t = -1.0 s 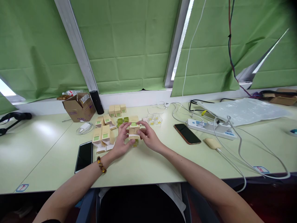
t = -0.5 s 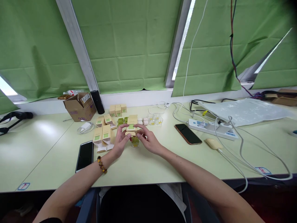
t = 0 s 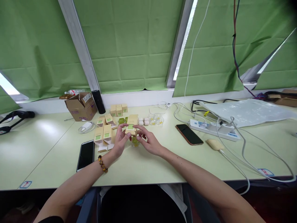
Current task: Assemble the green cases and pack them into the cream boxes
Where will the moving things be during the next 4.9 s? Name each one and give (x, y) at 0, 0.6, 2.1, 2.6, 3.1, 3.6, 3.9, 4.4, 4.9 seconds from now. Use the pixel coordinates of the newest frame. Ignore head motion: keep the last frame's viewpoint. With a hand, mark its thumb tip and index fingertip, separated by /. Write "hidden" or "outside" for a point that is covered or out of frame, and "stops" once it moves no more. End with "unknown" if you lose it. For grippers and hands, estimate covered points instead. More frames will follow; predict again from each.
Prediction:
small cream cardboard box: (131, 128) (132, 129) (128, 121) (127, 127) (131, 135) stops
green case with clear lid: (135, 141) (135, 141) (135, 141) (138, 138) (142, 133) stops
left hand: (131, 133)/(128, 126) (131, 133)/(128, 127) (131, 130)/(128, 121) (130, 134)/(127, 126) (134, 141)/(129, 122) (130, 138)/(125, 122) (134, 139)/(126, 124) (135, 138)/(127, 124) (130, 136)/(127, 125)
right hand: (137, 136)/(133, 127) (136, 136)/(134, 126) (136, 138)/(131, 129) (141, 142)/(138, 135) (144, 138)/(141, 127) stops

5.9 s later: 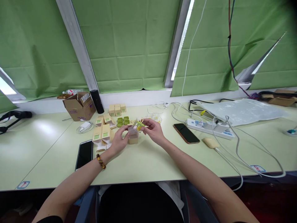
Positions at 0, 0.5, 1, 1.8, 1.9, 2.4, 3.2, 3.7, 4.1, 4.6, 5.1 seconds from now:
green case with clear lid: (140, 126) (136, 130) (135, 134) (135, 137) (135, 138) (135, 138) (135, 138) hidden hidden hidden hidden
left hand: (130, 132)/(131, 126) (129, 134)/(131, 125) (133, 138)/(133, 124) (133, 138)/(134, 124) (133, 138)/(134, 124) (133, 138)/(133, 124) (132, 135)/(130, 127) (132, 135)/(127, 129) (131, 135)/(130, 131) (130, 137)/(131, 134) (129, 134)/(130, 134)
right hand: (139, 128)/(141, 122) (136, 133)/(136, 127) (135, 136)/(136, 132) (136, 134)/(135, 137) (136, 135)/(135, 137) (140, 129)/(138, 128) (142, 128)/(142, 131) (138, 135)/(138, 140) (138, 137)/(138, 140) (139, 138)/(138, 131) (139, 137)/(138, 137)

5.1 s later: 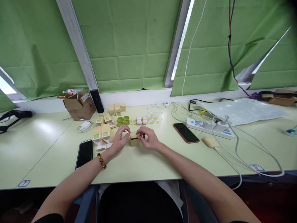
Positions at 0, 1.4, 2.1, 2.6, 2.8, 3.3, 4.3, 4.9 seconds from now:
small cream cardboard box: (134, 140) (134, 135) (134, 135) (135, 135) (136, 135) (127, 108) (124, 108) (124, 108)
left hand: (129, 134)/(130, 134) (124, 135)/(128, 137) (124, 135)/(126, 134) (137, 140)/(138, 128) (134, 136)/(140, 129) (128, 107)/(130, 104) (132, 115)/(130, 116) (127, 113)/(126, 114)
right hand: (138, 136)/(138, 136) (143, 134)/(145, 134) stops

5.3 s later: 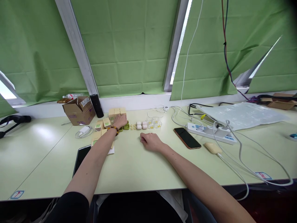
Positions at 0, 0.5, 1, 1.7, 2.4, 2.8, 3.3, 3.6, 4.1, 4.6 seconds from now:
green case shell: (126, 127) (126, 127) (130, 128) (135, 130) (137, 136) (134, 138) (133, 138) (130, 137) (121, 130) (120, 129)
left hand: (126, 119)/(124, 118) (116, 127)/(117, 128) unknown
right hand: (143, 140)/(143, 141) (142, 140)/(143, 141) (142, 140)/(143, 141) (137, 137)/(138, 127) (139, 143)/(132, 132) (138, 144)/(131, 136) (134, 140)/(134, 142) (133, 144)/(135, 147) (139, 135)/(137, 135) (132, 129)/(131, 130)

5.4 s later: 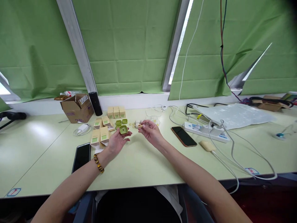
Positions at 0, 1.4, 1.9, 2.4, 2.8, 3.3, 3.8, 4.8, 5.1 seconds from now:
green case shell: (123, 129) (128, 132) (128, 133) (130, 134) (131, 135) (133, 137) (135, 137) (134, 134) (135, 134)
small yellow and white insert: (140, 126) (136, 129) (137, 132) (134, 134) (134, 135) hidden hidden hidden hidden
left hand: (120, 127)/(128, 129) (124, 129)/(131, 130) (125, 129)/(133, 131) (126, 131)/(131, 133) (128, 132)/(133, 134) (130, 134)/(134, 139) (133, 136)/(135, 139) (133, 136)/(130, 131) (131, 135)/(130, 135)
right hand: (142, 125)/(143, 124) (138, 129)/(139, 128) (140, 131)/(138, 134) (136, 135)/(135, 136) (138, 135)/(132, 135) (137, 135)/(133, 137) (136, 136)/(134, 139) (134, 138)/(134, 130) (134, 138)/(135, 130)

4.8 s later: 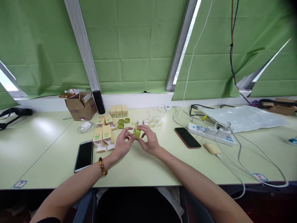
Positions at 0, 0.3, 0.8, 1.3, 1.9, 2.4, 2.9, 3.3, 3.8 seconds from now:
green case shell: (136, 133) (137, 133) (136, 134) (137, 131) (135, 134) (135, 135) (135, 134) (135, 133) (141, 127)
left hand: (136, 135)/(133, 130) (133, 134)/(132, 134) (132, 132)/(130, 134) (132, 135)/(130, 125) (135, 138)/(135, 128) (134, 139)/(135, 129) (135, 138)/(135, 129) (135, 138)/(135, 129) (130, 133)/(129, 123)
right hand: (136, 137)/(136, 129) (137, 137)/(137, 129) (137, 137)/(136, 129) (137, 135)/(136, 124) (138, 138)/(134, 135) (138, 138)/(133, 135) (138, 138)/(132, 134) (137, 138)/(133, 136) (140, 132)/(142, 122)

